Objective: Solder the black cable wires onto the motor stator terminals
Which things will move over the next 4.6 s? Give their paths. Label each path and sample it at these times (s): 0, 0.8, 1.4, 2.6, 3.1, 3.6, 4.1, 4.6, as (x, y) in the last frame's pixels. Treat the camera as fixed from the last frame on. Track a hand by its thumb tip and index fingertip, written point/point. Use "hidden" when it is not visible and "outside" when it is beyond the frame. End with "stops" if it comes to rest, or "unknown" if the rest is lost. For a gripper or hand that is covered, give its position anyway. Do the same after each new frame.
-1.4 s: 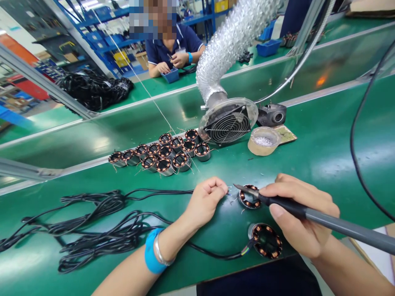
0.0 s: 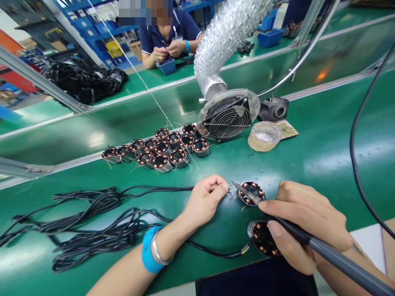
soldering iron with grey handle: (305, 239) (302, 237) (305, 231) (270, 201) (318, 210) (326, 206) (270, 208) (268, 204)
left hand: (228, 185)/(226, 192) (229, 185)/(226, 193) (229, 184)/(225, 192) (234, 189)/(227, 200) (231, 185)/(225, 196) (230, 186)/(225, 197) (233, 187)/(226, 199) (232, 187)/(226, 200)
right hand: (273, 218)/(259, 211) (271, 217)/(257, 211) (271, 213)/(261, 207) (248, 186)/(239, 184) (285, 206)/(271, 195) (285, 195)/(274, 181) (243, 190)/(233, 191) (244, 194)/(238, 191)

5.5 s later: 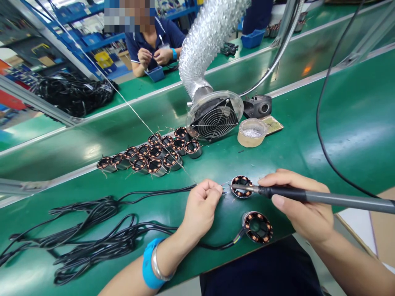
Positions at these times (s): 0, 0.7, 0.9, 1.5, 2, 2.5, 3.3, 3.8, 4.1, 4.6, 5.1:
soldering iron with grey handle: (302, 196) (295, 217) (301, 218) (304, 215) (276, 200) (261, 206) (264, 191) (276, 202) (315, 205) (309, 208) (322, 221)
left hand: (224, 185)/(218, 196) (224, 186)/(220, 197) (223, 186)/(220, 197) (222, 185)/(219, 196) (224, 187)/(220, 199) (226, 191)/(220, 201) (226, 187)/(223, 199) (230, 189)/(225, 202) (228, 191)/(224, 204) stops
right hand: (272, 194)/(262, 186) (268, 207)/(251, 203) (273, 209)/(256, 204) (274, 205)/(258, 200) (249, 187)/(238, 177) (238, 194)/(227, 193) (240, 184)/(236, 176) (251, 189)/(241, 182) (277, 200)/(265, 190) (277, 205)/(267, 200) (285, 212)/(270, 206)

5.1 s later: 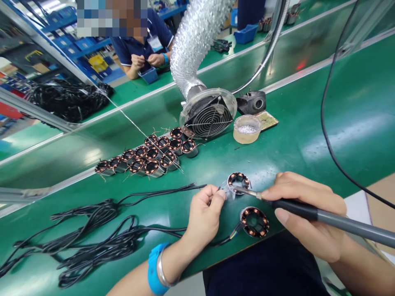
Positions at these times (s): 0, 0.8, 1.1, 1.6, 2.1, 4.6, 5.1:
soldering iron with grey handle: (312, 213) (288, 172) (261, 191) (252, 193) (251, 192) hidden (149, 111)
copper-wound motor stator: (238, 183) (238, 183) (239, 185) hidden hidden hidden (141, 114)
copper-wound motor stator: (254, 222) (254, 222) (254, 222) (254, 222) (254, 222) hidden (142, 129)
coiled pair of black cables: (104, 249) (103, 250) (105, 248) (100, 248) (100, 246) outside outside
thin silver solder wire: (145, 136) (144, 135) (145, 134) (145, 133) (145, 135) (25, 212) hidden
left hand: (224, 189)/(221, 203) (224, 189)/(222, 201) (223, 186)/(222, 198) (225, 190)/(222, 196) (224, 186)/(227, 193) outside outside
right hand: (277, 206)/(263, 200) (264, 159)/(260, 147) (239, 185)/(234, 180) (234, 184)/(227, 186) (232, 184)/(226, 185) unknown

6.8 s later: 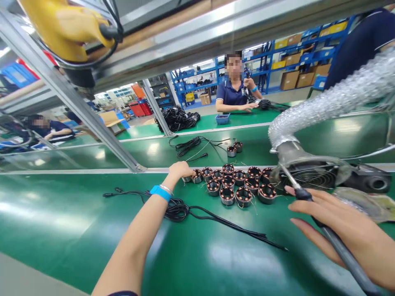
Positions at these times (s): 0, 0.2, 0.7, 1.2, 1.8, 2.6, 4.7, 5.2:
soldering iron with grey handle: (321, 224) (375, 258) outside (371, 289) outside outside hidden hidden
coiled pair of black cables: (175, 210) (175, 210) (175, 210) (175, 210) (175, 210) (175, 210) (173, 210) (168, 230)
copper-wound motor stator: (187, 176) (186, 177) (276, 214) (310, 230) stops
copper-wound motor stator: (197, 176) (194, 179) (291, 237) (334, 269) (336, 281) (340, 281) hidden hidden
thin silver solder wire: hidden hidden hidden (264, 170) (251, 158) (274, 164) (228, 149) (235, 151)
left hand: (195, 174)/(187, 172) (191, 173)/(184, 176) (285, 225)/(274, 224) (301, 242)/(289, 245) (313, 259)/(303, 272) (322, 273)/(307, 284) (186, 206)/(179, 211) (239, 271)/(241, 274)
right hand: (300, 222)/(288, 210) (347, 250)/(336, 242) (383, 266)/(372, 261) (345, 289)/(341, 261) outside/(335, 267) outside/(340, 267) unknown

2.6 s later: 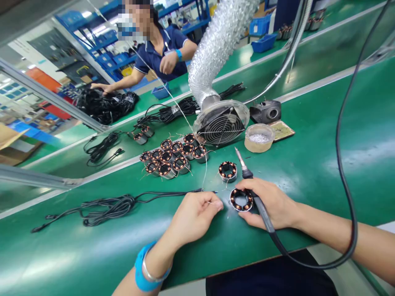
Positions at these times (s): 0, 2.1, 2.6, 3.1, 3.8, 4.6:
soldering iron with grey handle: (258, 201) hidden hidden (263, 197) (261, 187) (248, 195)
coiled pair of black cables: (110, 209) (112, 212) (120, 230) (114, 233) (120, 231) (118, 229)
thin silver solder wire: (190, 127) (126, 127) (138, 128) (138, 128) (180, 115) (166, 118)
left hand: (226, 202)/(222, 213) (90, 209)/(93, 215) (185, 228)/(187, 229) (208, 253)/(202, 250) (220, 194)/(220, 203) (221, 190)/(218, 198)

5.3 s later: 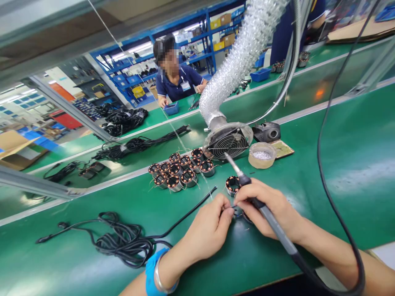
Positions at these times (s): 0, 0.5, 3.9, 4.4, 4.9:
soldering iron with grey handle: (264, 210) (262, 218) hidden hidden hidden
coiled pair of black cables: (128, 243) (124, 243) (113, 251) stops
tied bundle of black cables: hidden hidden outside (14, 244) outside
thin silver solder wire: (182, 143) (169, 148) hidden hidden hidden
left hand: (233, 210)/(231, 216) (234, 209)/(229, 217) outside (100, 203)/(95, 197) (67, 246)/(62, 261)

